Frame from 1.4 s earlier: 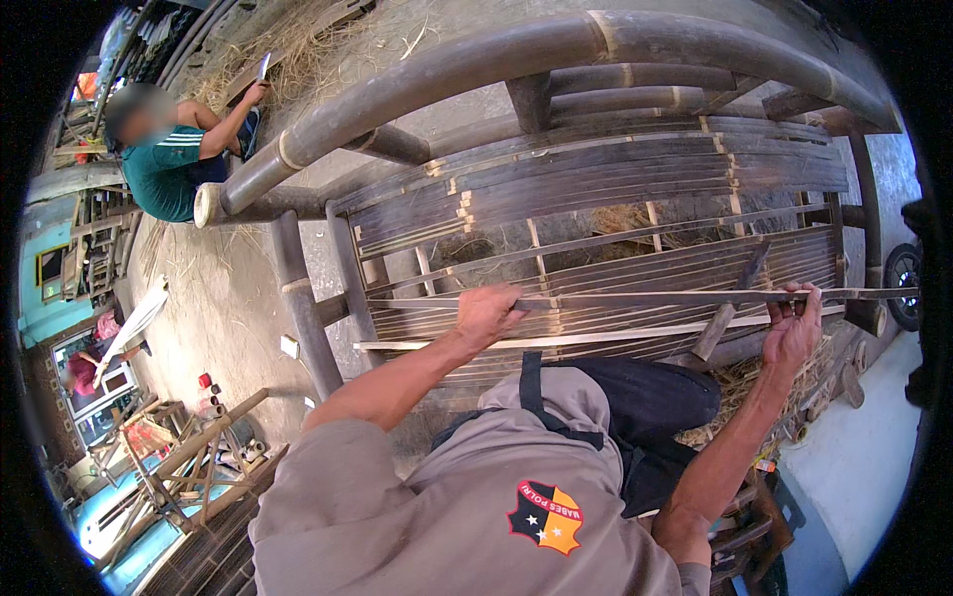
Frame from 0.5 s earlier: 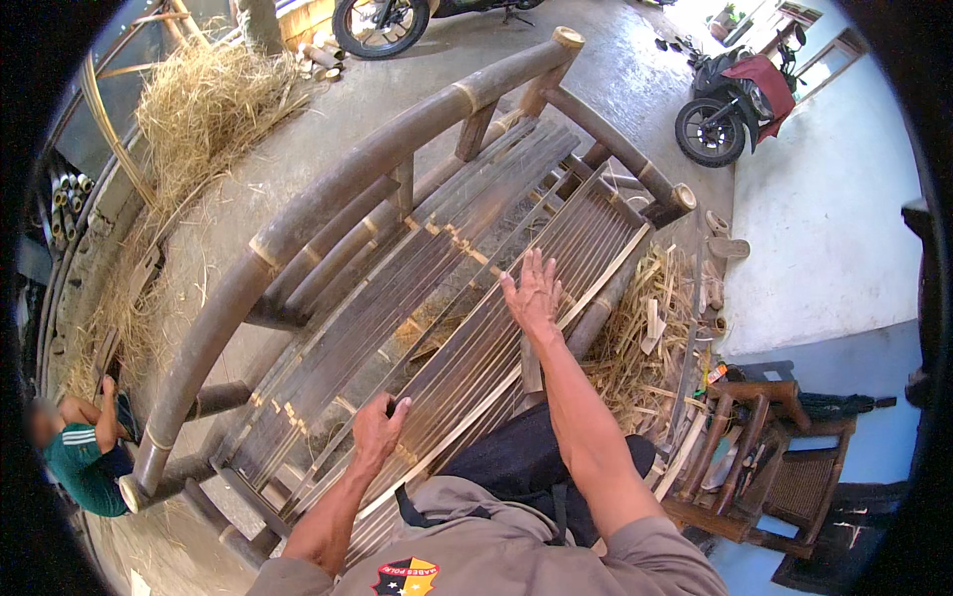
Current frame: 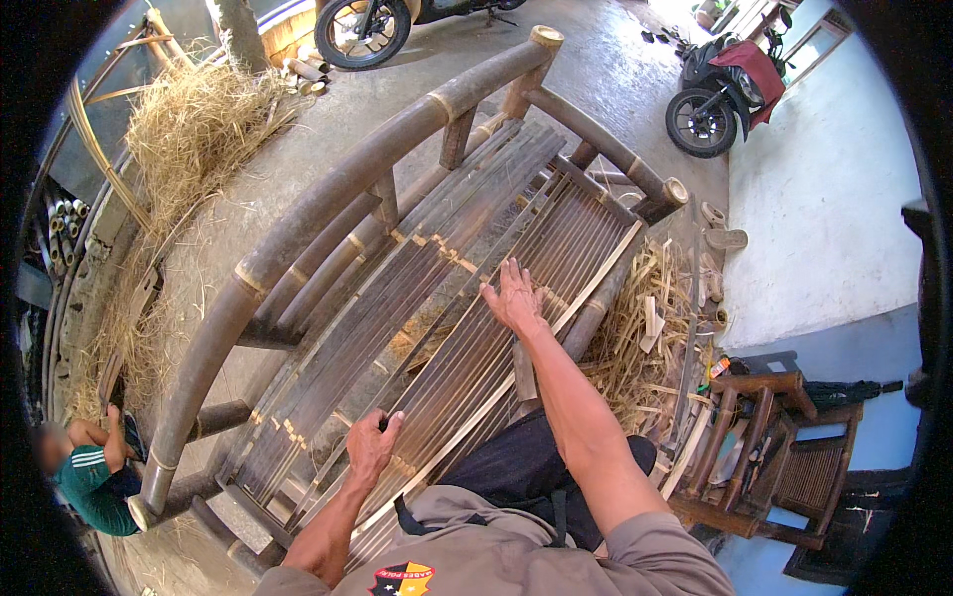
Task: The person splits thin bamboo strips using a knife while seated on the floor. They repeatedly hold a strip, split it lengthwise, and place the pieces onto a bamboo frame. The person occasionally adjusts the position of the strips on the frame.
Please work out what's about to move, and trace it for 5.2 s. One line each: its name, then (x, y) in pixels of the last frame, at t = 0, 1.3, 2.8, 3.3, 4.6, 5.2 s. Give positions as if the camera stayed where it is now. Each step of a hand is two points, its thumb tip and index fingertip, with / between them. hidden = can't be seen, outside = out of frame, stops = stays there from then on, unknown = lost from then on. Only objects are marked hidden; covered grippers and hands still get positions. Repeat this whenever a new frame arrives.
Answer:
long thin bamboo strip: (444, 331) (449, 323) (439, 341) (410, 378) (426, 352) (427, 349)
knife with wooden handle: (523, 355) (523, 327) (559, 281) (548, 307) stops
left hand: (402, 416)/(384, 431) (430, 368)/(409, 364) (436, 361)/(417, 366) (442, 358)/(422, 354) (412, 389)/(394, 382) (404, 381)/(397, 379)
right hand: (482, 288)/(506, 263) (530, 373)/(544, 346) (564, 308)/(580, 291) (556, 334)/(580, 309) (550, 339)/(574, 313) (545, 341)/(571, 315)

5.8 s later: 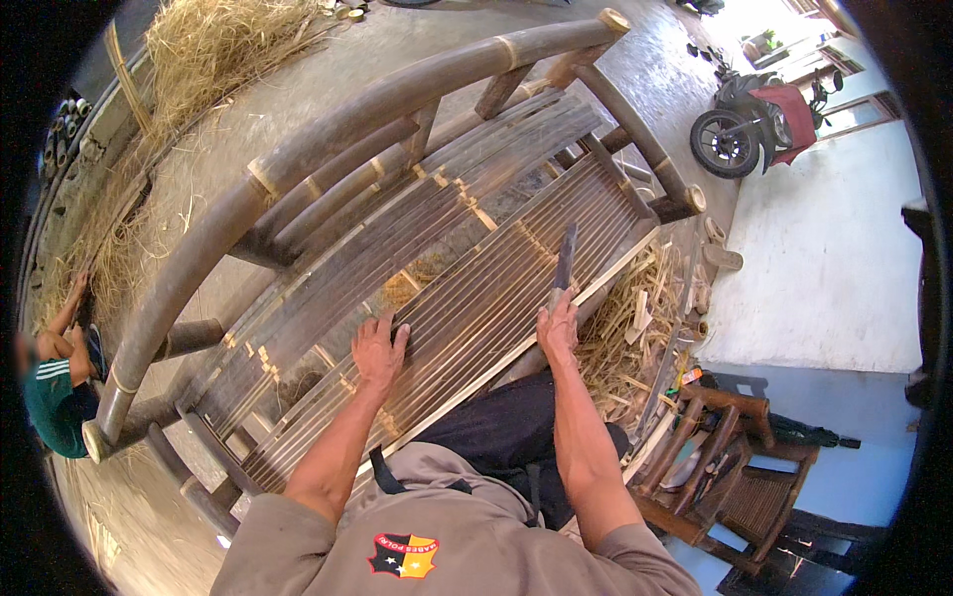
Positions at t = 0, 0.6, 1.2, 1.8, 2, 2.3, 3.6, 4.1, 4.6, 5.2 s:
long thin bamboo strip: (424, 292) (419, 295) (425, 286) (428, 281) (438, 278) (461, 263) (710, 358) (719, 396) (717, 393) (705, 380)
knife with wooden handle: (563, 276) (564, 274) (556, 278) (559, 279) (529, 269) (493, 259) (574, 446) (656, 386) (655, 386) (641, 379)
left hand: (403, 328)/(390, 313) (401, 322)/(389, 316) (395, 316)/(385, 321) (395, 314)/(380, 322) (390, 326)/(375, 335) (381, 339)/(366, 349) (733, 317)/(716, 338) (755, 370)/(720, 381) (755, 367)/(720, 378) (744, 349)/(710, 362)
right hand: (543, 310)/(570, 290) (544, 308)/(573, 288) (540, 313)/(567, 293) (540, 312)/(560, 287) (516, 280)/(525, 271) (479, 250)/(483, 250) (581, 445)/(577, 441) (636, 416)/(637, 416) (643, 405)/(636, 412) (635, 401)/(625, 409)

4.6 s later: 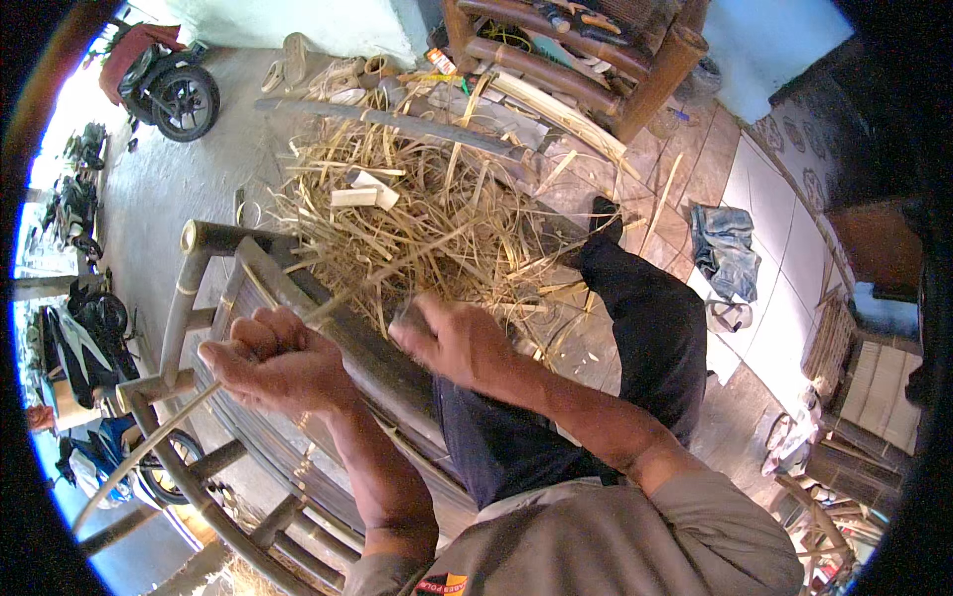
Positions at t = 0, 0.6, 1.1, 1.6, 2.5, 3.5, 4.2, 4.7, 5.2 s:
long thin bamboo strip: (290, 334) (291, 343) (289, 351) (293, 363) (290, 367) (289, 365) (243, 358) (525, 276) (801, 406)
knife with wooden handle: (372, 310) (376, 318) (409, 308) (401, 310) (440, 292) (400, 309) (477, 354) (793, 268) hidden
left hand: (198, 351)/(262, 373) (204, 361)/(259, 384) (212, 367)/(261, 390) (224, 389)/(268, 401) (223, 385)/(266, 401) (227, 387)/(270, 384) (158, 400)/(193, 394) (333, 228)/(356, 231) (660, 448)/(623, 408)
right hand: (401, 333)/(425, 312) (407, 322)/(434, 306) (431, 312)/(458, 304) (416, 335)/(440, 322) (435, 310)/(460, 303) (418, 330)/(438, 313) (493, 378)/(510, 390) (786, 313)/(739, 275) (909, 312)/(877, 278)

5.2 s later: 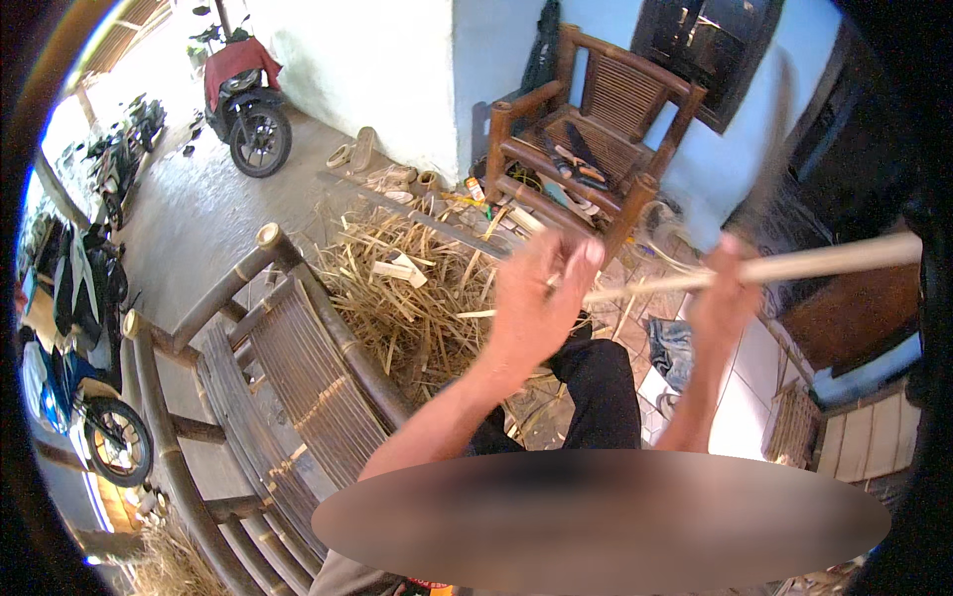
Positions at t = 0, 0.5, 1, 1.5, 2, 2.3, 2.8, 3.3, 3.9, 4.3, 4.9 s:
long thin bamboo strip: (670, 283) (367, 112) (150, 183) (229, 284) (222, 302) (209, 307) (209, 307) (222, 305) (247, 294) (241, 317) (236, 315)
knife with wooden handle: (752, 209) (485, 142) (496, 272) (366, 318) (360, 313) (366, 299) (374, 300) (412, 298) (342, 307) (353, 318) (371, 313)
right hand: (728, 237)/(718, 245) (490, 225)/(506, 197) (494, 328)/(498, 324) (380, 360)/(393, 333) (370, 350)/(389, 325) (369, 346)/(388, 328) (381, 348)/(401, 342) (413, 324)/(433, 329) (358, 373)/(375, 350) (363, 372)/(382, 360) (374, 362)/(396, 350)

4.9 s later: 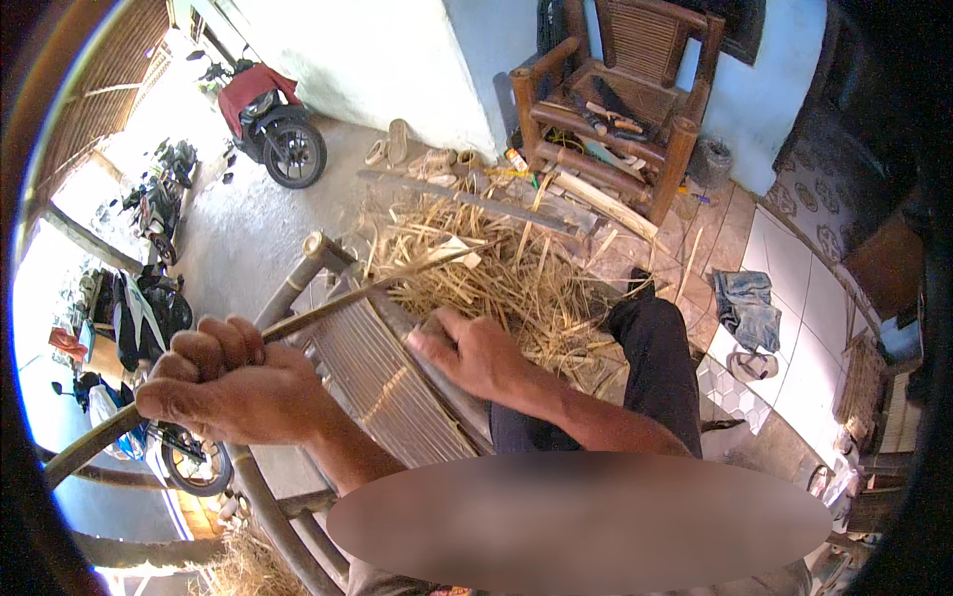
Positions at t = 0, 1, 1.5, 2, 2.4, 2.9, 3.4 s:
long thin bamboo strip: (250, 343) (251, 337) (265, 335) (265, 334) (265, 345) (270, 354) (266, 357)
knife with wooden handle: (402, 310) (414, 337) (464, 305) (428, 333) (459, 314) (435, 330) (462, 319)
left hand: (128, 400)/(202, 385) (126, 395)/(195, 382) (155, 381)/(217, 368) (155, 378)/(211, 364) (152, 417)/(219, 377) (153, 444)/(225, 392) (158, 445)/(223, 391)
right hand: (409, 358)/(434, 342) (456, 358)/(470, 332) (461, 342)/(479, 324) (453, 358)/(465, 336) (465, 342)/(480, 333) (451, 348)/(471, 329) (464, 339)/(487, 329)

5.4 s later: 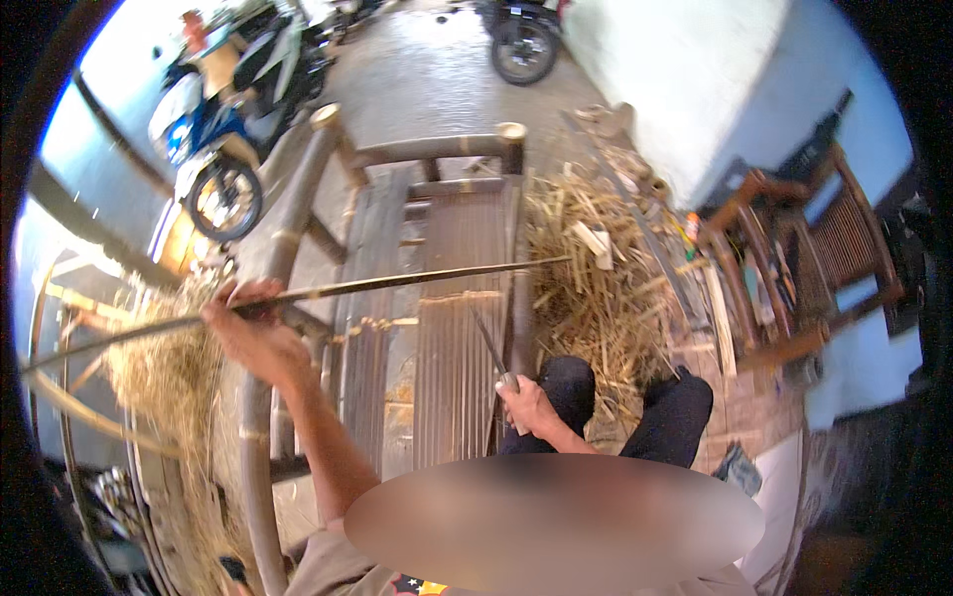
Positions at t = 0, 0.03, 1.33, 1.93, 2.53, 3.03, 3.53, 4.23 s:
long thin bamboo strip: (290, 297) (276, 300) (588, 141) (438, 319) (434, 400) (435, 402) (431, 406) (417, 405)
knife with wooden handle: (497, 362) (491, 364) (453, 358) (453, 358) (453, 358) (453, 358) (453, 358) (461, 372)
left hand: (205, 314)/(235, 282) (205, 312)/(235, 282) (270, 303)/(309, 267) (420, 413)/(427, 432) (441, 523)/(448, 537) (444, 525)/(451, 538) (434, 524)/(443, 544) (415, 484)/(407, 480)
right hand: (500, 387)/(505, 392) (494, 389)/(502, 390) (562, 53)/(549, 77) (455, 234)/(441, 250) (432, 372)/(429, 379) (433, 373)/(430, 381) (429, 369)/(428, 378) (457, 386)/(461, 381)

